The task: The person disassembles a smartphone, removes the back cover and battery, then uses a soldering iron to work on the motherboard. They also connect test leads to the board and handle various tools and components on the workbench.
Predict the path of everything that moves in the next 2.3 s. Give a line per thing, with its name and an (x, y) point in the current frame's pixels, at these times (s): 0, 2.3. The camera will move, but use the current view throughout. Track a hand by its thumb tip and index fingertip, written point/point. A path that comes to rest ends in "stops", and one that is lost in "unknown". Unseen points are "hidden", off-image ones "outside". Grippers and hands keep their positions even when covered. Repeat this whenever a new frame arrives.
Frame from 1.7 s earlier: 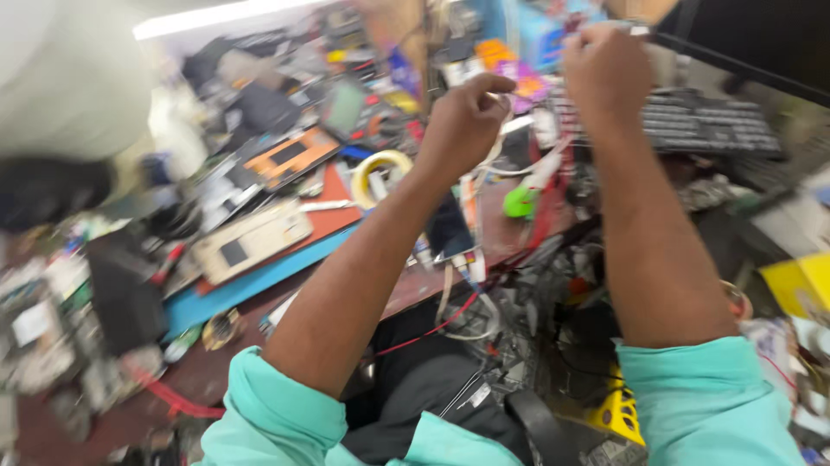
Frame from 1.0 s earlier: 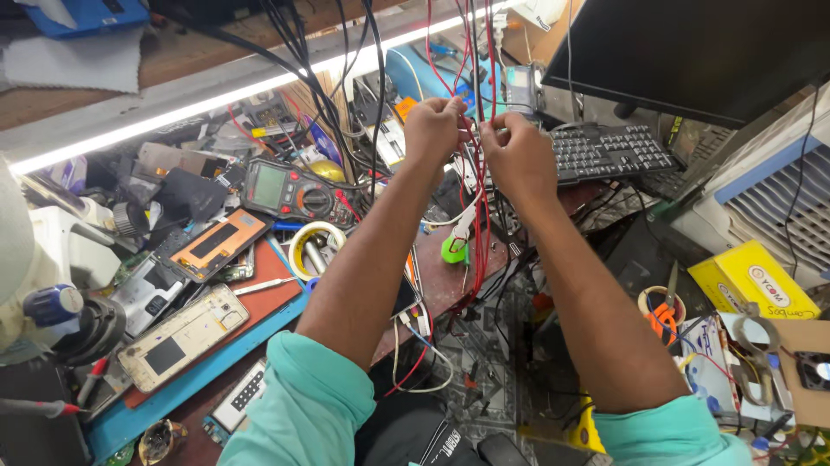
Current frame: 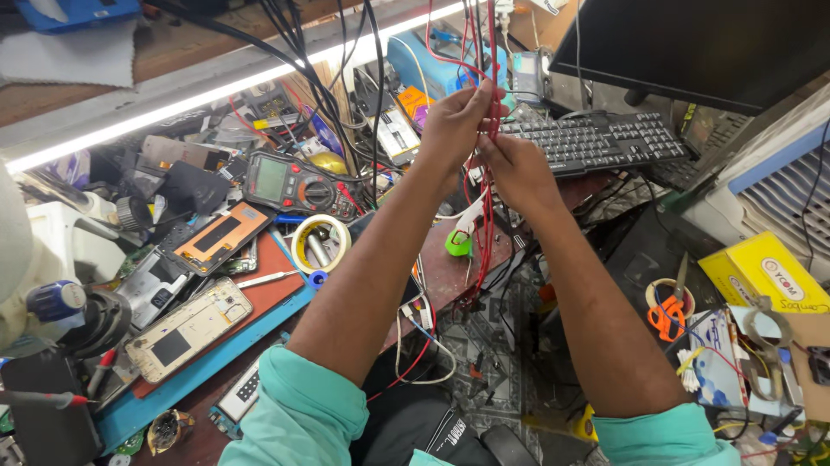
red test lead with grey probe: (490, 142) (449, 190)
left hand: (486, 87)/(501, 101) (432, 16)/(427, 42)
right hand: (483, 139)/(476, 154) (464, 223)/(472, 210)

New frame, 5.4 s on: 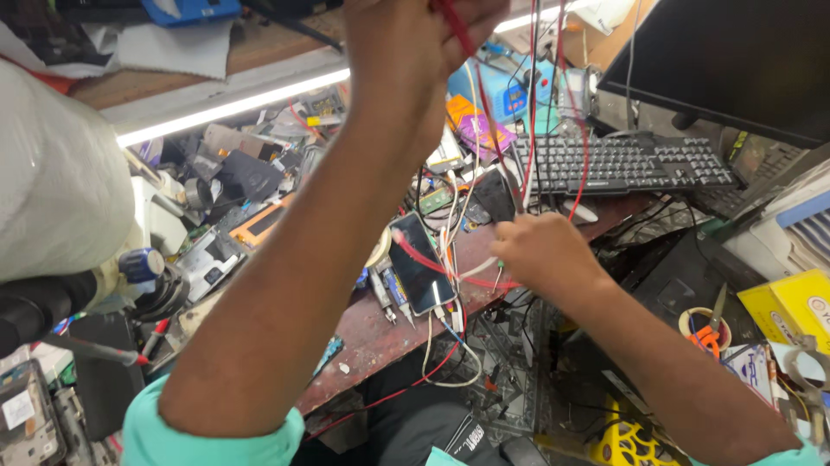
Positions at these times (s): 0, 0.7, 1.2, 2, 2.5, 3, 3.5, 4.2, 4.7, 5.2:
red test lead with grey probe: (485, 110) (496, 192) (475, 238) (459, 223) (473, 179) (472, 188) (448, 193) (314, 190) (351, 365) (339, 383)
left hand: outside (501, 264)/(463, 177) (462, 299)/(463, 261) (444, 284)/(456, 250) (474, 218)/(464, 193) (462, 225)/(464, 209) (437, 240)/(452, 207) (292, 197)/(318, 206) (337, 392)/(354, 376) (275, 385)/(291, 374)
right hand: (512, 252)/(510, 252) outside outside outside (503, 7)/outside (503, 20)/outside (482, 54)/outside (417, 356)/(400, 354) (366, 408)/(352, 384) (346, 353)/(346, 338)

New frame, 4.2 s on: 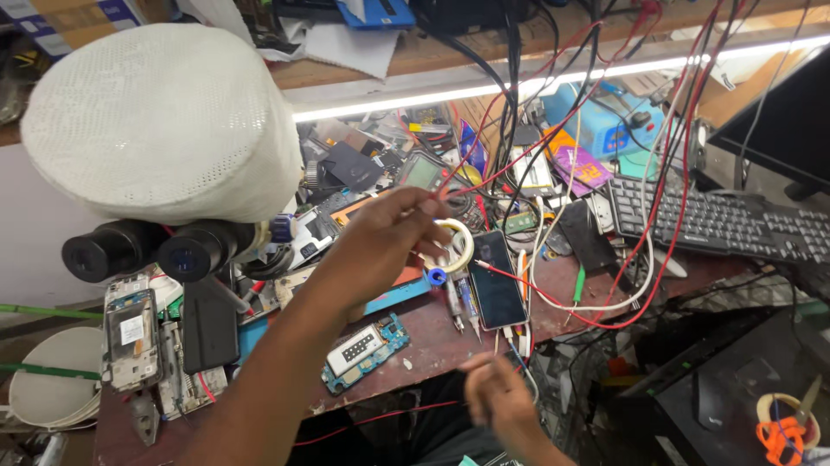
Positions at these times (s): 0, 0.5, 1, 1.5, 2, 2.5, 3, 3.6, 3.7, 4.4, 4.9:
red test lead with grey probe: (447, 192) (420, 363) (405, 378) (427, 377) (404, 337) (552, 334) (436, 408) (423, 393) (439, 379) (451, 335) (451, 336)
red wire lead with white tape: hidden hidden hidden (458, 341) (428, 324) (408, 357) (398, 401) (382, 376) (388, 373) stops
left hand: (430, 194)/(445, 206) (406, 385)/(420, 374) (347, 364)/(360, 358) (392, 397)/(406, 410) (392, 379)/(389, 370) (372, 394)/(380, 367) (371, 416)/(380, 403) (357, 390)/(358, 374) (363, 387)/(361, 373) (374, 387)/(360, 371) (375, 387)/(360, 373)
right hand: (484, 370)/(465, 364) (428, 408)/(416, 381) (417, 351)/(417, 336) (453, 392)/(461, 367) (429, 354)/(427, 372) (543, 335)/(542, 325) (400, 384)/(395, 364) (391, 369)/(388, 351) (406, 348)/(404, 333) (419, 341)/(421, 335) (417, 344)/(421, 340)

